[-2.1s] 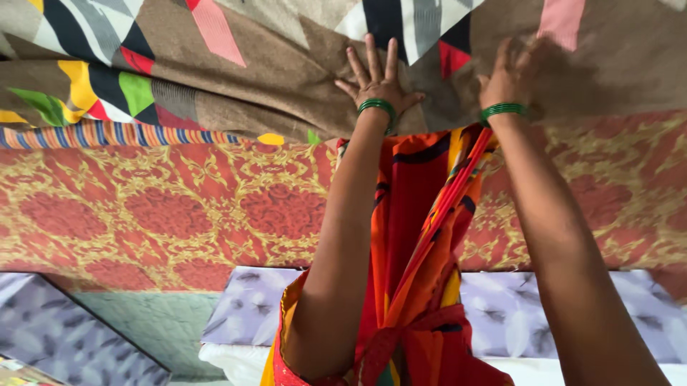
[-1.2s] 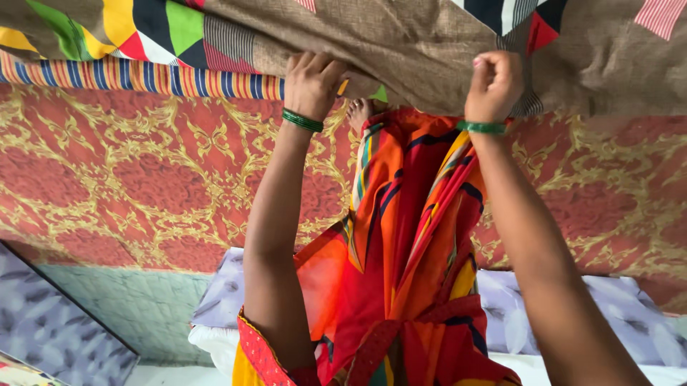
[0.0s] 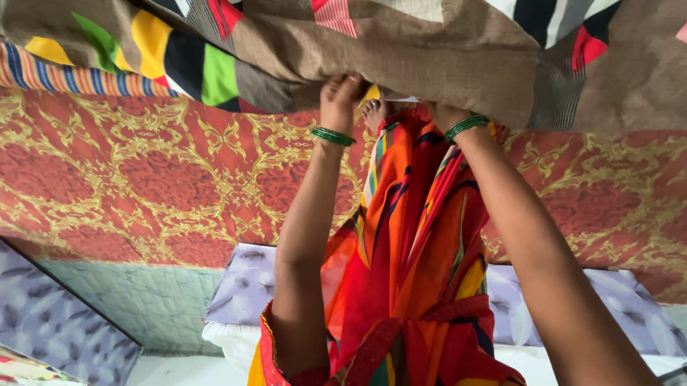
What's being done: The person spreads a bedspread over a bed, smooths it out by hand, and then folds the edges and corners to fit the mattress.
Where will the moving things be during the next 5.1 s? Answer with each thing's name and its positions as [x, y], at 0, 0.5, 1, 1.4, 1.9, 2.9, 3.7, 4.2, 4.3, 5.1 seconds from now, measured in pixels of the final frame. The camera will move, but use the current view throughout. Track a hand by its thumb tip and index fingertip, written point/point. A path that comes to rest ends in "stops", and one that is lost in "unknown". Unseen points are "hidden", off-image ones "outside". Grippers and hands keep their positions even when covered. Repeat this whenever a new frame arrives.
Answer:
brown bedspread with colorful geometric pattern: [376, 51] [372, 56] [376, 34] [390, 3] outside outside outside outside outside outside
left hand: [350, 72]/[353, 74] [373, 115]/[357, 103] [378, 71]/outside [381, 74]/[345, 2] [380, 72]/[340, 11] [381, 71]/[346, 21] outside outside outside outside
right hand: [418, 99]/[427, 77] [415, 137]/[428, 117] [413, 76]/[444, 32] [412, 76]/[443, 30] outside outside [330, 1]/outside outside outside [194, 27]/outside

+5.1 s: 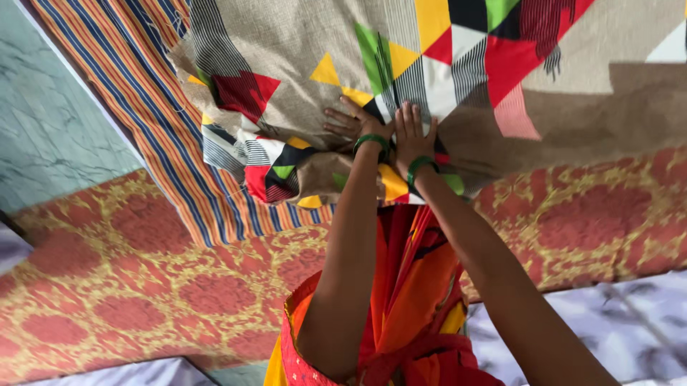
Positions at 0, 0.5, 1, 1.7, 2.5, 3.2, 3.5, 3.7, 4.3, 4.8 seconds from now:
brown bedspread with colorful geometric pattern: [440, 86] [405, 106] [408, 139] [380, 237] [304, 235] [270, 215] [223, 222] [205, 205] [153, 144] [132, 164]
left hand: [400, 114]/[336, 98] [268, 178]/[233, 173] [219, 251]/[219, 254] [264, 267]/[262, 251] [197, 267]/[197, 241] [146, 260]/[154, 249] [137, 290]/[143, 276] [131, 265]/[138, 246] [36, 181]/[48, 173] [83, 237]/[93, 224]
right hand: [390, 146]/[399, 110] [362, 205]/[373, 173] [318, 251]/[322, 227] [269, 296]/[280, 271] [233, 320]/[239, 307] [206, 302]/[216, 277] [138, 288]/[149, 276] [132, 287]/[145, 285] [166, 299]/[176, 287] [92, 237]/[115, 221]

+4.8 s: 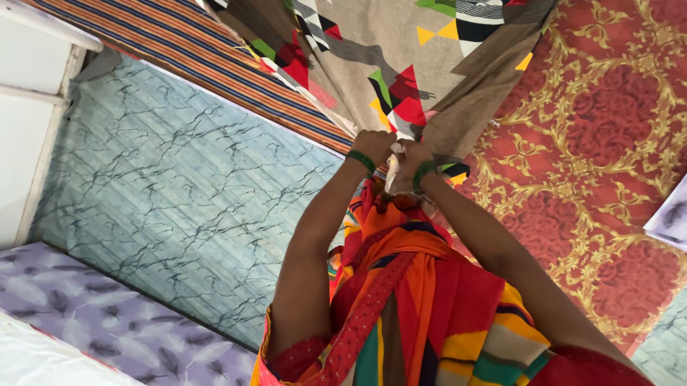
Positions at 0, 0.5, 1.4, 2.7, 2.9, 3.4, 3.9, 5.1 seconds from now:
brown bedspread with colorful geometric pattern: [397, 64] [380, 64] [374, 30] [296, 29] [288, 26] [284, 23] [282, 9] outside
left hand: [391, 153]/[391, 140] [310, 122]/[309, 124] [301, 98]/[303, 95] [236, 75]/[237, 70] [205, 55]/[207, 53] [187, 75]/[192, 74] [212, 89]/[213, 80] [148, 54]/[151, 54]
right hand: [392, 158]/[396, 144] [396, 174]/[400, 172] [331, 101]/[329, 100] [252, 90]/[255, 85] [242, 102]/[242, 97] [232, 111]/[241, 103] [216, 87]/[222, 81] [158, 66]/[167, 55]

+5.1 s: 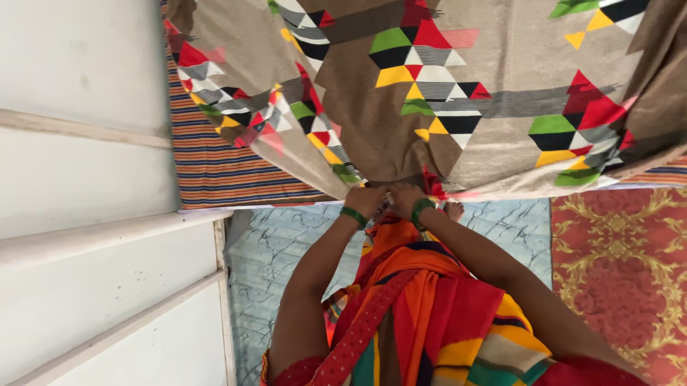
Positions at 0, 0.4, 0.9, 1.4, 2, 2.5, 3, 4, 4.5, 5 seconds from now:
brown bedspread with colorful geometric pattern: [440, 91] [439, 91] [448, 87] [449, 86] [411, 82] [382, 94] [375, 102] [348, 105] [307, 108] [312, 98]
left hand: [382, 197]/[379, 195] [350, 184]/[351, 184] [341, 189]/[341, 190] [371, 183]/[366, 173] [302, 154]/[300, 148] [279, 180]/[284, 171] [279, 171]/[280, 164] [240, 165]/[240, 157] [213, 173]/[217, 168] [193, 182]/[197, 172]
right hand: [389, 202]/[388, 188] [395, 200]/[392, 192] [414, 187]/[413, 180] [384, 184]/[384, 167] [357, 187]/[355, 183] [341, 188]/[346, 174] [300, 182]/[299, 174] [274, 186]/[279, 161] [226, 187]/[232, 184] [240, 186]/[245, 180]

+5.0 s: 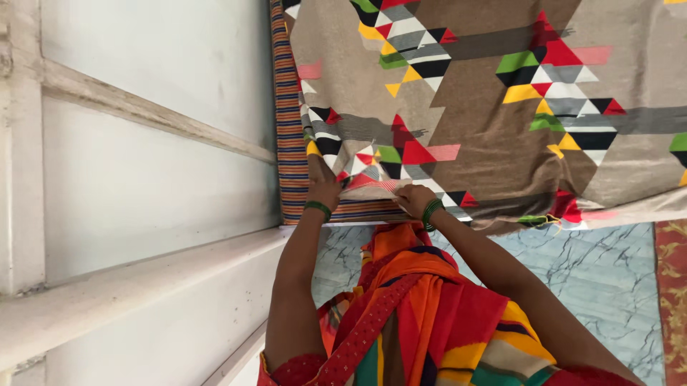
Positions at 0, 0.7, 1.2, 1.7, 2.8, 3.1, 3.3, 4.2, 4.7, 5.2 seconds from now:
brown bedspread with colorful geometric pattern: [494, 109] [460, 112] [430, 119] [431, 113] [413, 113] [411, 114] [411, 117] [400, 129] [393, 142] [398, 152]
left hand: [335, 196]/[338, 185] [309, 214]/[309, 216] [307, 212]/[305, 212] [321, 193]/[315, 191] [279, 174]/[280, 176] [277, 197]/[264, 183] [271, 199]/[271, 188] [271, 215]/[264, 220] [304, 209]/[287, 196] [305, 234]/[288, 223]
right hand: [395, 201]/[395, 195] [380, 216]/[386, 212] [342, 208]/[347, 205] [330, 206]/[332, 207] [305, 238]/[309, 237] [305, 241]/[307, 239] [311, 233]/[311, 230] [362, 193]/[366, 193] [370, 214]/[370, 199] [382, 217]/[382, 216]

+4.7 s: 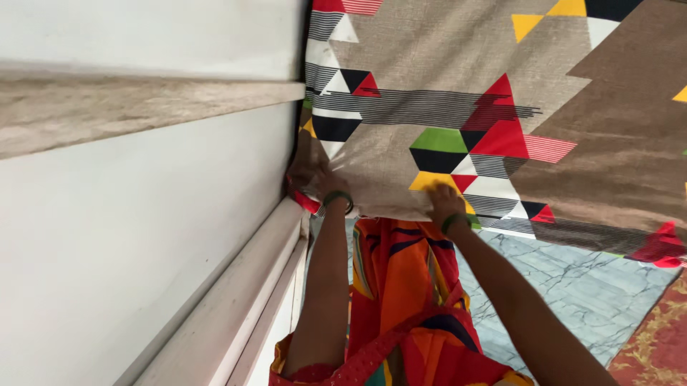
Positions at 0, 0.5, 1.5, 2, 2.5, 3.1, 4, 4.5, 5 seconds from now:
brown bedspread with colorful geometric pattern: [494, 120] [490, 129] [482, 145] [483, 149] [479, 150] [476, 167] [457, 176] [448, 174] [458, 177]
left hand: [339, 179]/[317, 156] [333, 206]/[312, 188] [348, 196]/[337, 194] [336, 208]/[322, 210] [357, 171]/[335, 188] [363, 170]/[332, 186] [326, 171]/[343, 172] [324, 177]/[326, 167] [396, 198]/[380, 181]
right hand: [428, 211]/[432, 189] [440, 213]/[439, 209] [447, 210]/[453, 208] [457, 230]/[457, 229] [447, 194]/[443, 199] [443, 188]/[439, 191] [480, 195]/[467, 194] [480, 205]/[474, 192] [480, 214]/[480, 208]

